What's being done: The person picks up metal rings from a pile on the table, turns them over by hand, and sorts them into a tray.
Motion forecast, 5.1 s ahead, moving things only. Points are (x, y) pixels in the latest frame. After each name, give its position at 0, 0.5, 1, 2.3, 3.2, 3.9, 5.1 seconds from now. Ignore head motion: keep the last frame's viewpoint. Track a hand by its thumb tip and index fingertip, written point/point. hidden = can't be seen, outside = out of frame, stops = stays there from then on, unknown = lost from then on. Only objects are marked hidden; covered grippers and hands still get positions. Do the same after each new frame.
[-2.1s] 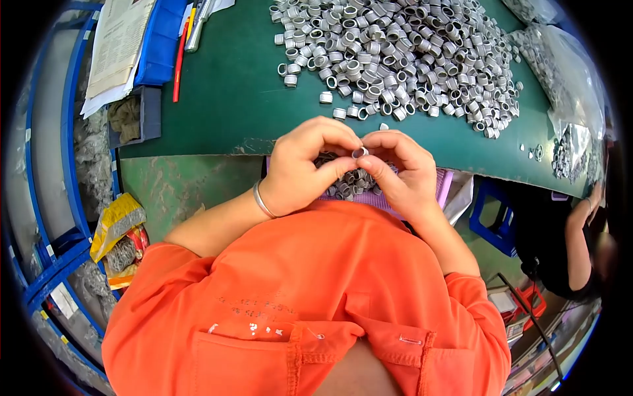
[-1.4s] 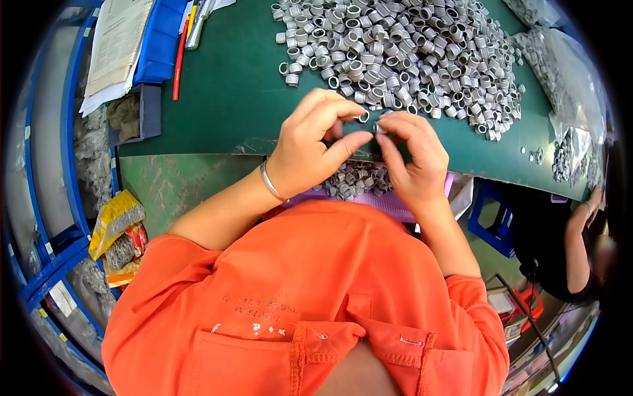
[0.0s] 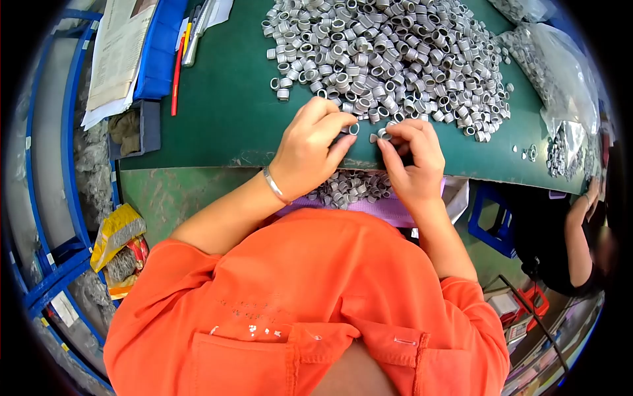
silver metal ring: (353, 129) (359, 153) (361, 151) hidden hidden hidden hidden
silver metal ring: (385, 134) (390, 151) hidden hidden hidden hidden hidden
silver metal ring: hidden hidden (394, 132) (359, 141) (367, 192) hidden hidden
silver metal ring: (343, 124) (343, 124) (343, 124) (342, 140) (346, 189) hidden hidden
silver metal ring: hidden hidden hidden hidden (376, 119) (384, 139) (373, 173)
silver metal ring: (318, 108) (318, 108) (318, 108) (318, 108) (318, 108) hidden (362, 161)
left hand: (346, 136)/(352, 121) (356, 160)/(362, 142) (350, 156)/(359, 141) (336, 147)/(337, 131) (342, 184)/(352, 181) (330, 120)/(333, 106) (347, 161)/(354, 147)
right hand: (385, 141)/(391, 130) (399, 158)/(388, 140) (390, 136)/(396, 121) (354, 152)/(363, 139) (388, 188)/(381, 196) (392, 143)/(387, 129) (381, 176)/(382, 169)

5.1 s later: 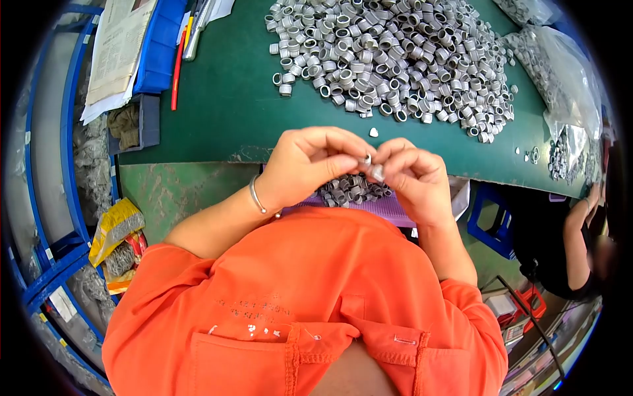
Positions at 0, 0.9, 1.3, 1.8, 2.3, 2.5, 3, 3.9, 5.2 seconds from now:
silver metal ring: (366, 159) (349, 144) (352, 149) hidden hidden hidden hidden hidden hidden
silver metal ring: hidden (385, 109) (385, 109) (385, 123) (386, 148) (383, 149) (376, 152) hidden hidden
left hand: (351, 159)/(357, 145) (337, 136)/(352, 131) (340, 133)/(350, 141) (358, 131)/(367, 110) (372, 144)/(381, 134) (371, 140)/(381, 139) (365, 144)/(371, 144) (355, 120)/(355, 114) (356, 125)/(359, 108)
right hand: (384, 175)/(386, 168) (408, 128)/(403, 108) (365, 160)/(372, 139) (385, 136)/(388, 122) (387, 156)/(387, 141) (384, 159)/(387, 145) (386, 153)/(382, 158) (398, 145)/(397, 125) (408, 141)/(401, 127)

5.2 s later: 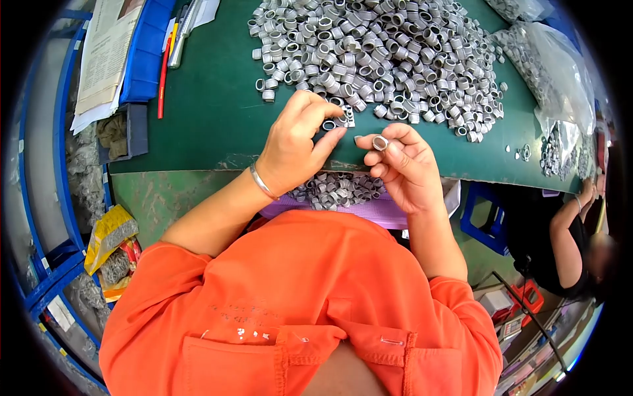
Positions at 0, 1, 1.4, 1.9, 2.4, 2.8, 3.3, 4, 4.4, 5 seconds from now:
silver metal ring: (380, 143) (399, 124) hidden hidden hidden hidden hidden hidden hidden hidden
silver metal ring: hidden (375, 124) (380, 147) (365, 141) (361, 152) (354, 170) (349, 152) hidden hidden hidden
silver metal ring: hidden hidden (393, 116) (383, 129) (390, 149) (393, 151) hidden hidden hidden hidden
left hand: (339, 129)/(342, 112) (366, 130)/(375, 116) (377, 155)/(376, 141) (356, 146)/(360, 131) (354, 159)/(362, 140) (347, 172)/(358, 160) (351, 158)/(354, 143) outside (365, 25)/(366, 15) (348, 203)/(357, 191)
right hand: (393, 144)/(385, 130) (398, 133)/(408, 118) (388, 158)/(393, 150) (380, 138)/(387, 122) (390, 159)/(391, 135) (392, 162)/(393, 138) (383, 143)/(387, 128) (398, 129)/(398, 117) (413, 129)/(409, 112) (411, 145)/(418, 130)

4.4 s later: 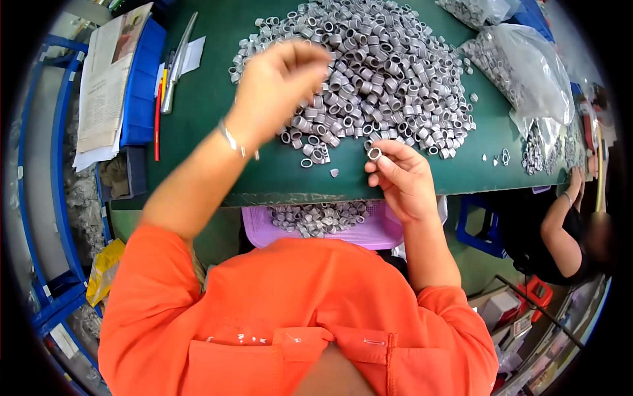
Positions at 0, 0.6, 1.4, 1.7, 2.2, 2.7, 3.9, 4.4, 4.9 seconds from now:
grey metal block with holes: (320, 154) (320, 154) (320, 154) (320, 154) (320, 154) (320, 154) (320, 154) (320, 154) (327, 167)
silver metal ring: hidden (384, 154) (362, 180) (357, 200) hidden hidden hidden hidden hidden
silver metal ring: hidden (367, 147) (367, 147) (367, 147) (362, 157) (347, 187) (342, 196) (333, 205) hidden
silver metal ring: hidden hidden (304, 153) (304, 153) (304, 153) (304, 153) (304, 153) (303, 160) (301, 166)
left hand: (325, 71)/(327, 59) (328, 230)/(334, 219) (319, 192)/(329, 179) (320, 193)/(327, 183) (311, 183)/(325, 176) (314, 189)/(324, 177) (305, 190)/(315, 182) (306, 165)/(308, 161) (299, 171)/(298, 157)
right hand: (381, 158)/(376, 142) (382, 172)/(386, 158) (368, 184)/(363, 170) (366, 198)/(360, 192) (366, 164)/(368, 151) (346, 199)/(351, 169) (340, 205)/(346, 187) (350, 193)/(346, 184) (341, 172)/(337, 162)

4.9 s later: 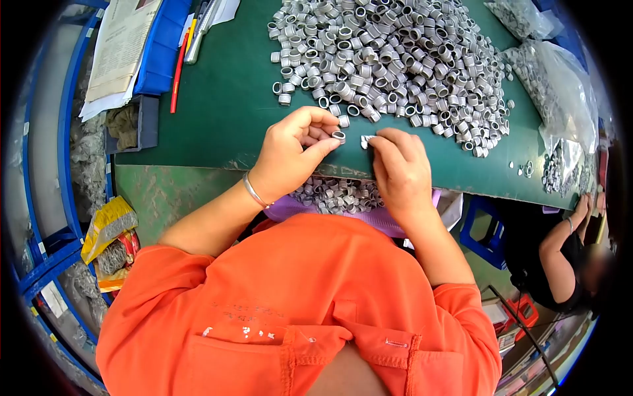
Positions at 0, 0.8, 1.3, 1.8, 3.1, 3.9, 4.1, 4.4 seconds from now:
grey metal block with holes: (368, 142) (395, 149) (348, 161) outside hidden hidden hidden hidden
silver metal ring: (338, 136) (351, 145) hidden hidden hidden hidden hidden hidden
silver metal ring: hidden hidden hidden hidden (396, 134) (382, 145) (384, 158) (363, 180)
left hand: (335, 141)/(336, 125) (346, 150)/(346, 119) (347, 126)/(373, 135) outside (361, 171)/(367, 159) (352, 155)/(356, 136) (362, 156)/(368, 150) (357, 185)/(358, 175)
right hand: (378, 150)/(378, 138) (410, 152)/(407, 139) (367, 151)/(364, 137) (377, 123)/(379, 109) (381, 171)/(378, 156) (385, 152)/(392, 133) (386, 166)/(386, 143) (396, 167)/(391, 167)

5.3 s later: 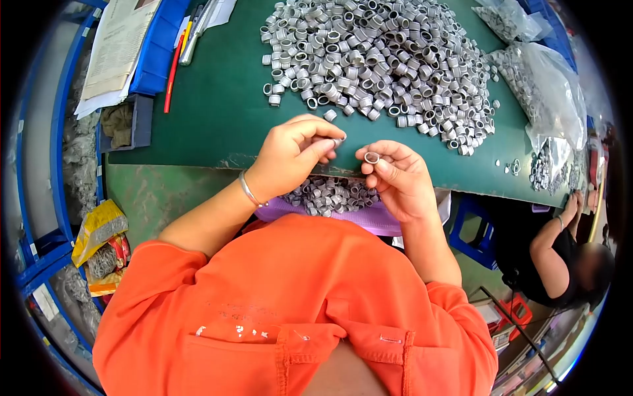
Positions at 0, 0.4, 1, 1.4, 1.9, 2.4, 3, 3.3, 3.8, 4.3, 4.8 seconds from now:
silver metal ring: (336, 143) (329, 153) (328, 161) (312, 106) (293, 47) hidden hidden hidden hidden hidden hidden
silver metal ring: hidden (344, 134) (360, 154) (345, 164) hidden hidden hidden hidden hidden hidden hidden
silver metal ring: (329, 116) (329, 116) (329, 116) (329, 116) (342, 126) (354, 136) (357, 152) hidden hidden hidden hidden
silver metal ring: hidden hidden hidden hidden hidden hidden hidden hidden (370, 144) (357, 157) (336, 156)
silver metal ring: hidden hidden hidden hidden hidden hidden hidden hidden hidden (342, 120) (345, 133)
left hand: (329, 145)/(336, 134) (317, 150)/(323, 142) (321, 158)/(325, 151) (336, 188)/(336, 155) (287, 44)/(289, 36) outside (352, 158)/(353, 142) (324, 179)/(328, 159) (341, 135)/(347, 122) (351, 163)/(354, 147) (336, 168)/(330, 125)
right hand: (380, 161)/(372, 148) (355, 154)/(353, 138) (356, 161)/(376, 125) (351, 168)/(357, 149) (342, 137)/(341, 125) (360, 142)/(360, 129) (365, 161)/(369, 147) (381, 133)/(383, 124) (375, 150)/(374, 136) (368, 164)/(373, 157) (350, 140)/(350, 125)

